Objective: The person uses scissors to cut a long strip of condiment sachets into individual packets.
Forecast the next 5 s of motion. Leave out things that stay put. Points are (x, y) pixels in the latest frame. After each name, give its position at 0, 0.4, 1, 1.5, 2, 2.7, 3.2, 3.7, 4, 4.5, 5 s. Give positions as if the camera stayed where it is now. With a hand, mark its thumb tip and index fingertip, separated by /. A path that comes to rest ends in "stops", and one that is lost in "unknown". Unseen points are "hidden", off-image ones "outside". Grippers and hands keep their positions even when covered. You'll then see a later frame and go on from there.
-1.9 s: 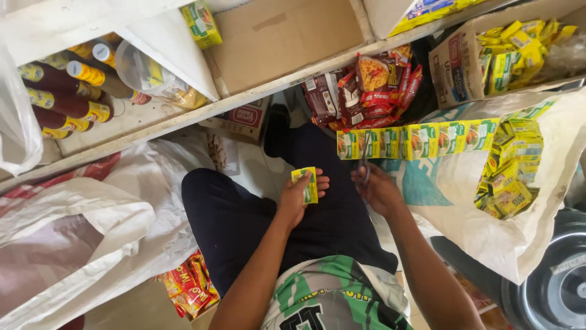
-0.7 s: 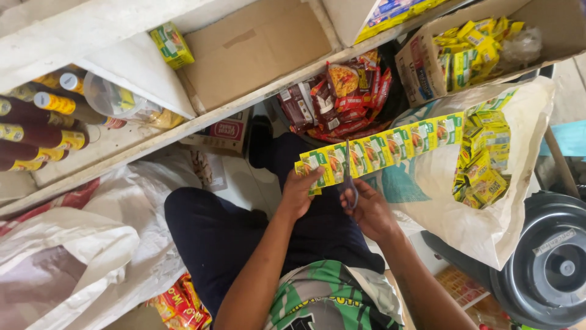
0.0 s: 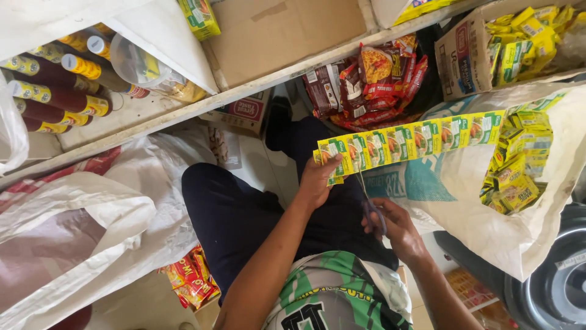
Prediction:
blue-handled scissors: (368, 202) (363, 191) stops
right hand: (374, 213)/(365, 204) (367, 202)/(360, 191) (367, 206)/(360, 195) (366, 207)/(360, 196) stops

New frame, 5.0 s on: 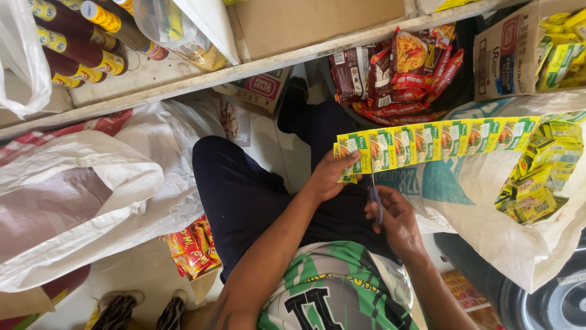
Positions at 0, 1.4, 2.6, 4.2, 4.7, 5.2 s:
right hand: (373, 203)/(372, 190) (373, 202)/(373, 188) (372, 197)/(370, 184) (487, 284)/(469, 252) unknown

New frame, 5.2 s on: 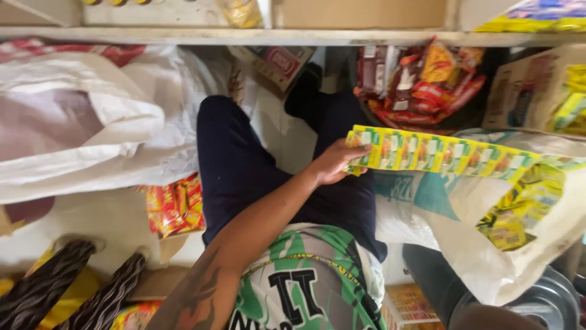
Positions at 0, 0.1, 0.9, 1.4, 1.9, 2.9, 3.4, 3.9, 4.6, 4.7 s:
left hand: (368, 148)/(374, 148) (366, 149)/(373, 151) (370, 156)/(376, 156) (372, 158)/(378, 157) stops
right hand: outside/(577, 240) (581, 247)/(550, 252) (389, 211)/(378, 201) (383, 192)/(376, 184) stops

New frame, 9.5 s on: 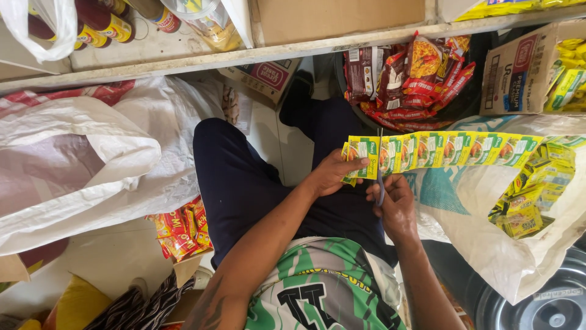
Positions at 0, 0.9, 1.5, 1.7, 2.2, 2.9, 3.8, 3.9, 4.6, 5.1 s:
long strip of yellow-green sachets: (444, 148) (444, 148) (444, 149) (445, 149) (446, 149) (457, 148) stops
small stack of cut yellow sachets: (351, 171) (351, 171) (351, 171) (351, 171) (356, 165) (366, 157) stops
left hand: (367, 160)/(373, 159) (366, 160)/(372, 160) (366, 160)/(372, 160) (366, 160)/(372, 160) (367, 161)/(373, 160) (371, 151)/(378, 155) (373, 153)/(381, 156) (373, 153)/(381, 156) (372, 142)/(388, 142) (366, 135)/(386, 150)

